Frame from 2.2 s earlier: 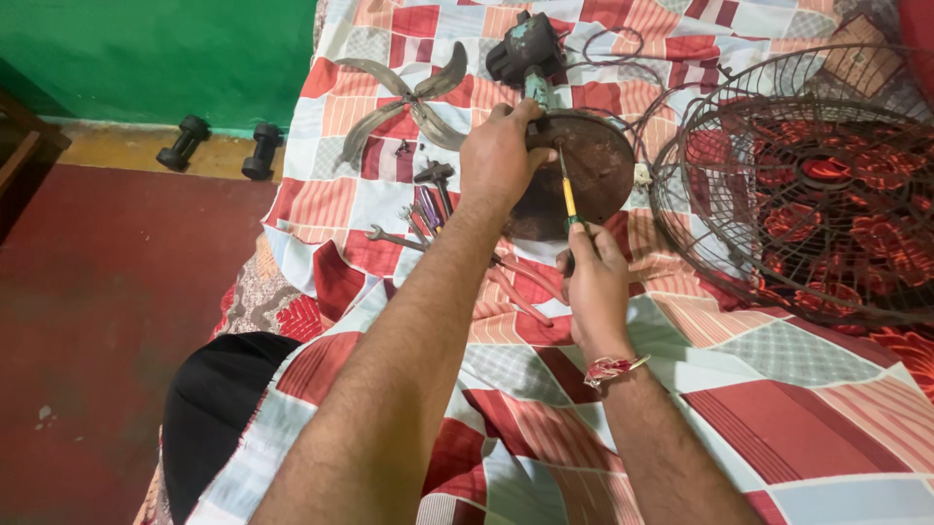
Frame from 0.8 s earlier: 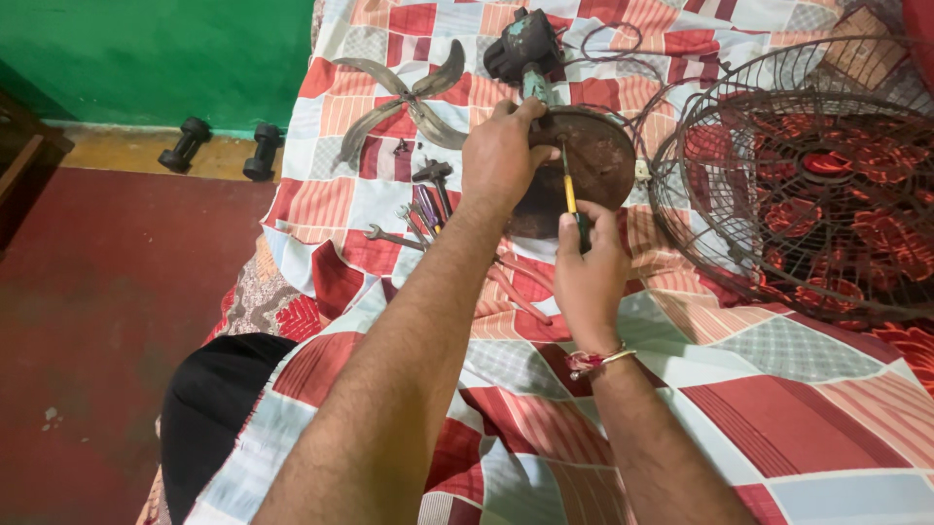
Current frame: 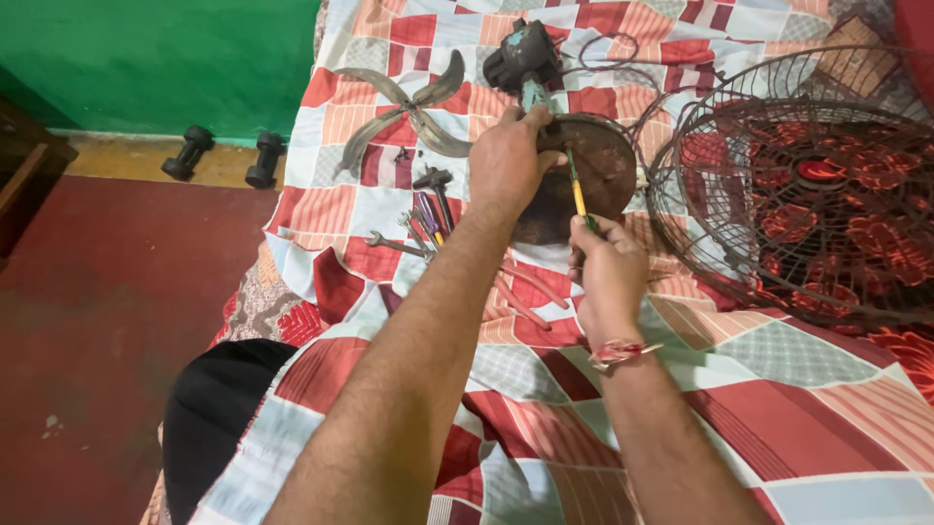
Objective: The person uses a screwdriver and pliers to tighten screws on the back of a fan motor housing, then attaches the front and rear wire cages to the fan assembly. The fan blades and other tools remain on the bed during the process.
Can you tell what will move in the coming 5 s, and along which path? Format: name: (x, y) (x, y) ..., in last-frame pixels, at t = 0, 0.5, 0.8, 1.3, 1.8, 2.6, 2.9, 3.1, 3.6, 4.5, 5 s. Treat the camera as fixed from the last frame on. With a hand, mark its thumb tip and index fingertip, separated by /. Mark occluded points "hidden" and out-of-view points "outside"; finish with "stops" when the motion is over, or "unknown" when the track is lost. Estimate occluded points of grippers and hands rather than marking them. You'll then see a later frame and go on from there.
left hand: (561, 161)/(546, 117) (564, 159)/(547, 115) (562, 161)/(544, 118) (562, 161)/(544, 116) (561, 162)/(543, 118) (558, 162)/(546, 116) (559, 163)/(547, 117) (561, 162)/(545, 118) (541, 158)/(549, 115) stops
right hand: (578, 222)/(578, 224) (599, 211)/(570, 215) (583, 220)/(581, 226) (574, 224)/(590, 212) (573, 225)/(586, 216) (573, 218)/(580, 217) (570, 227)/(586, 213) (569, 227)/(585, 211) (580, 217)/(585, 210) (590, 220)/(598, 210) (591, 218)/(589, 205)

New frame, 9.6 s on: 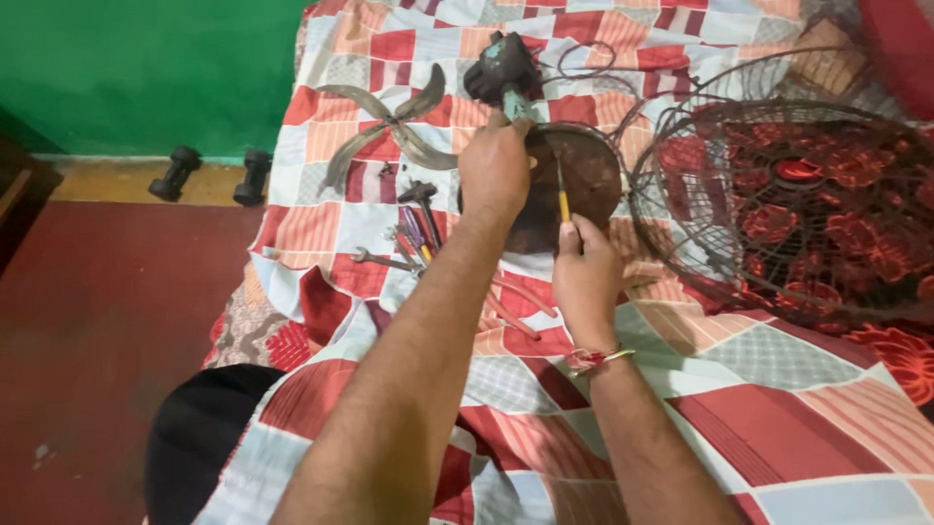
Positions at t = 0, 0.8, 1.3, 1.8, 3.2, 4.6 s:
yellow and green screwdriver: (565, 210) (565, 209) (571, 204) (570, 215) (628, 187) (611, 193)
left hand: (530, 164)/(529, 124) (525, 164)/(528, 122) (530, 160)/(533, 118) (528, 161)/(532, 121) (509, 186)/(484, 152) (524, 191)/(487, 126)
right hand: (569, 219)/(571, 209) (569, 214)/(571, 205) (575, 214)/(562, 212) (582, 219)/(561, 215) (608, 203)/(630, 189) (593, 212)/(611, 192)

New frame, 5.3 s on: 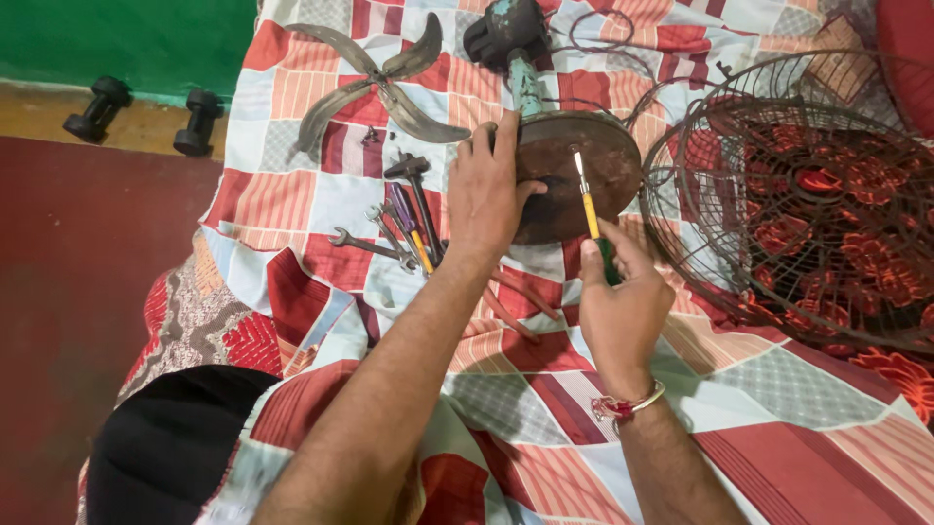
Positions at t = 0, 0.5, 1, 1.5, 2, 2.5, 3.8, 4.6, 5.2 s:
yellow and green screwdriver: (593, 225) (573, 298) (619, 307) (660, 285) (677, 267) (735, 289) (700, 286) (534, 323) (486, 284)
left hand: (540, 190)/(511, 107) (539, 196)/(515, 118) (545, 196)/(523, 124) (542, 197)/(521, 121) (545, 197)/(522, 121) (544, 195)/(523, 117) (540, 194)/(522, 121) (462, 242)/(455, 239) (480, 230)/(475, 240)
right hand: (589, 246)/(600, 224) (588, 252)/(603, 226) (599, 250)/(606, 219) (602, 253)/(609, 220) (599, 251)/(607, 217) (597, 250)/(605, 217) (600, 232)/(608, 208) (545, 278)/(552, 270) (523, 288)/(529, 285)

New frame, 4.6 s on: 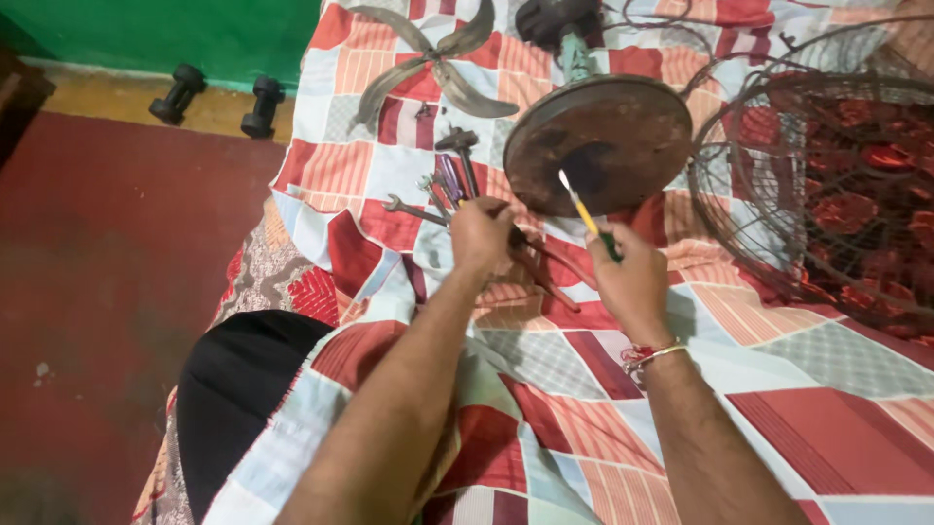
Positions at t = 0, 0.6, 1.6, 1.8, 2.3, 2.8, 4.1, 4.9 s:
yellow and green screwdriver: (588, 222) (539, 219) (548, 220) (550, 217) (571, 210) (606, 236) stops
red-handled pliers: (550, 268) (550, 268) (550, 268) (550, 268) (550, 268) (548, 265) (591, 239) (664, 174)
left hand: (511, 209)/(503, 208) (528, 198)/(523, 208) (528, 205)/(520, 213) (529, 206)/(521, 213) (523, 200)/(514, 208) (516, 198)/(508, 210) (576, 146)/(551, 92) (591, 128)/(557, 77)
right hand: (592, 238)/(599, 233) (569, 254)/(575, 253) (564, 250)/(573, 250) (564, 250)/(573, 250) (589, 252)/(589, 239) (554, 259)/(566, 251) (582, 257)/(596, 266) (643, 201)/(654, 182)

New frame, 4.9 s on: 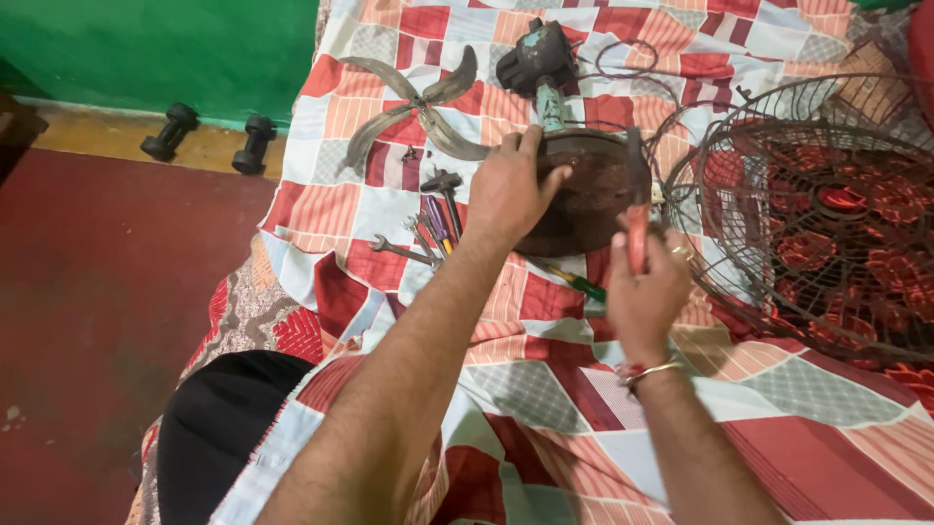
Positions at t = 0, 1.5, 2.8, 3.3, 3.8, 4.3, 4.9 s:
red-handled pliers: (636, 211) (641, 179) (614, 223) (611, 224) (609, 226) (606, 226) (602, 223)
left hand: (566, 171)/(534, 124) (566, 182)/(543, 130) (572, 181)/(548, 133) stops
right hand: (615, 238)/(625, 220) (680, 212)/(666, 179) (627, 253)/(600, 242) (616, 243)/(592, 251) (629, 233)/(590, 235) (606, 237)/(586, 251) (620, 230)/(582, 230)

